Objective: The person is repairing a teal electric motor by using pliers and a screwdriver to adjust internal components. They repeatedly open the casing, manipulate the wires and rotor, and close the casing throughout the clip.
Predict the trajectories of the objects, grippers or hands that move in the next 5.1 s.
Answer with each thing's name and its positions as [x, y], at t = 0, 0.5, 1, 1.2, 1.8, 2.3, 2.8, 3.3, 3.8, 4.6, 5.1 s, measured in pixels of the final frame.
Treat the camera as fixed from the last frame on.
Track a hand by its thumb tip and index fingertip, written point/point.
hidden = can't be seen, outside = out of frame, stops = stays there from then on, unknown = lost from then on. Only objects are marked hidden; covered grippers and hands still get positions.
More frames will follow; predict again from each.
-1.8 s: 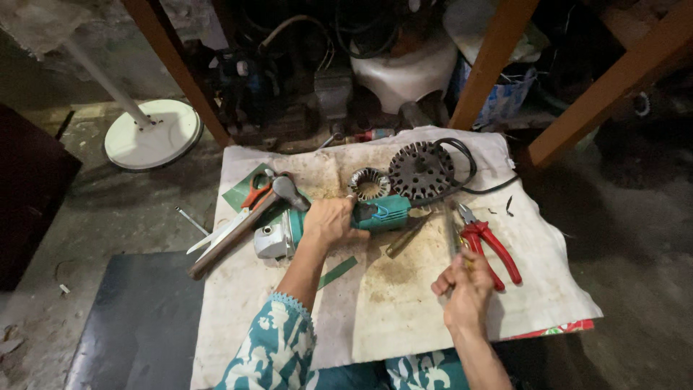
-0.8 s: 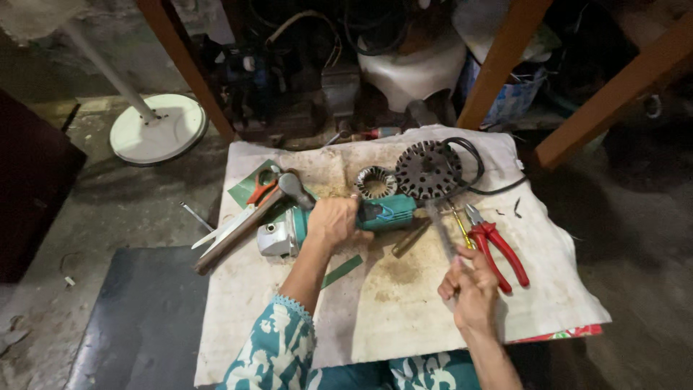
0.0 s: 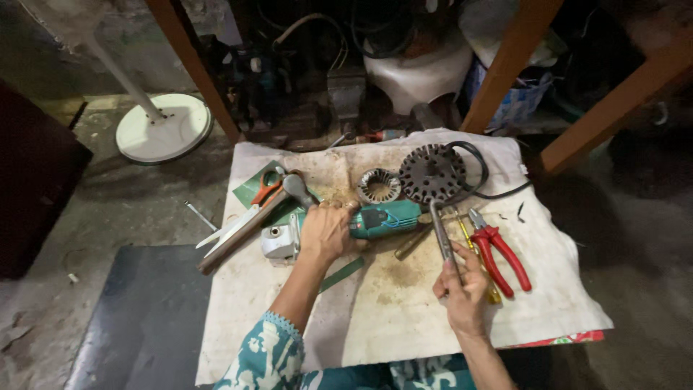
metal L-shaped socket wrench: [445, 245] [441, 239] [440, 228] [449, 227] [442, 230] [467, 230] [464, 227] [453, 228] [433, 230] stops
right hand: [447, 263]/[449, 246] [448, 254]/[444, 242] [449, 241]/[446, 231] [461, 240]/[460, 232] [453, 244]/[451, 234] [470, 243]/[470, 235] [470, 240]/[469, 232] [461, 239]/[456, 233] [439, 241]/[437, 232] stops

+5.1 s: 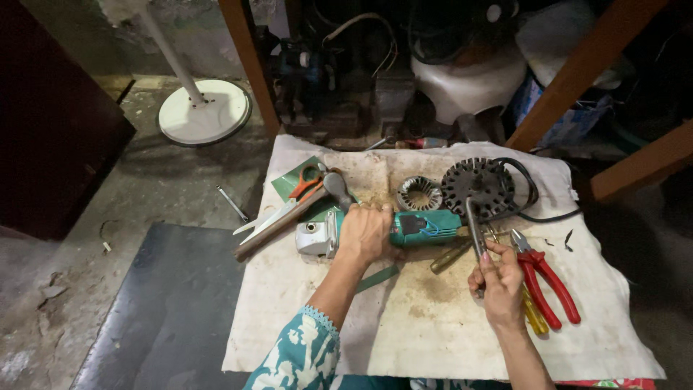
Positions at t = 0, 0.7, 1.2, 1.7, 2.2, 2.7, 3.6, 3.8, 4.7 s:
metal L-shaped socket wrench: [478, 244] [480, 243] [480, 241] [480, 241] [480, 241] [480, 242] [479, 243] [492, 242] [488, 243]
right hand: [483, 255]/[482, 247] [482, 256]/[484, 246] [483, 256]/[483, 247] [482, 255]/[484, 247] [481, 255]/[483, 246] [482, 255]/[483, 245] [480, 257]/[484, 245] [497, 256]/[498, 242] [495, 255]/[492, 238]

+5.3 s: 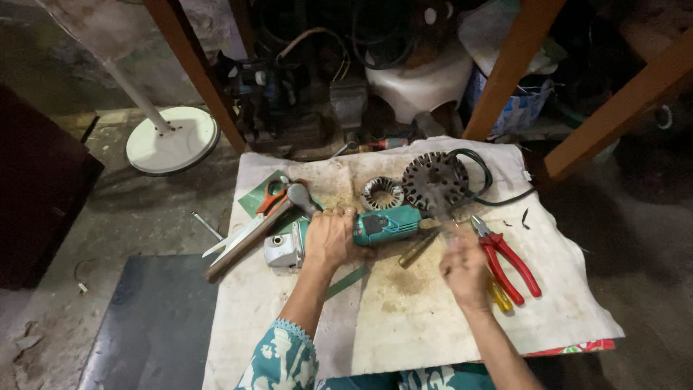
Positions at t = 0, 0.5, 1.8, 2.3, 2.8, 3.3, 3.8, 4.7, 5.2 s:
teal angle grinder: [345, 233] [344, 235] [350, 255] [349, 228] [351, 228] [348, 229] [351, 230] [350, 232] [357, 253]
metal L-shaped socket wrench: [446, 227] [434, 233] [448, 227] [442, 228] [436, 242] [432, 245] [445, 243] [452, 243] [452, 242]
left hand: [371, 259]/[347, 220] [370, 259]/[347, 220] [384, 274]/[347, 243] [369, 260]/[353, 214] [371, 266]/[353, 219] [371, 267]/[353, 215] [372, 266]/[352, 216] [377, 266]/[354, 218] [375, 276]/[356, 247]
right hand: [451, 241]/[442, 227] [441, 242]/[433, 228] [450, 235]/[450, 224] [451, 237]/[447, 225] [442, 247]/[437, 240] [440, 254]/[436, 247] [452, 249]/[447, 240] [462, 255]/[460, 244] [453, 255]/[457, 244]

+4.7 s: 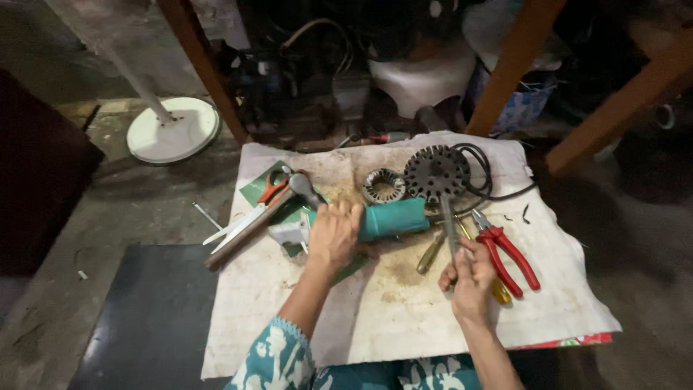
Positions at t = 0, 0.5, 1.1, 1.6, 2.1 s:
teal angle grinder: [351, 224] [357, 246] [357, 235] [356, 238] [356, 242]
metal L-shaped socket wrench: [452, 238] [452, 238] [447, 240] [458, 238] [474, 240]
left hand: [377, 259]/[355, 211] [374, 269]/[356, 240] [376, 263]/[360, 226] stops
right hand: [462, 251]/[460, 240] [453, 250]/[457, 240] [455, 251]/[453, 241] [469, 249]/[465, 242] [478, 250]/[479, 244]

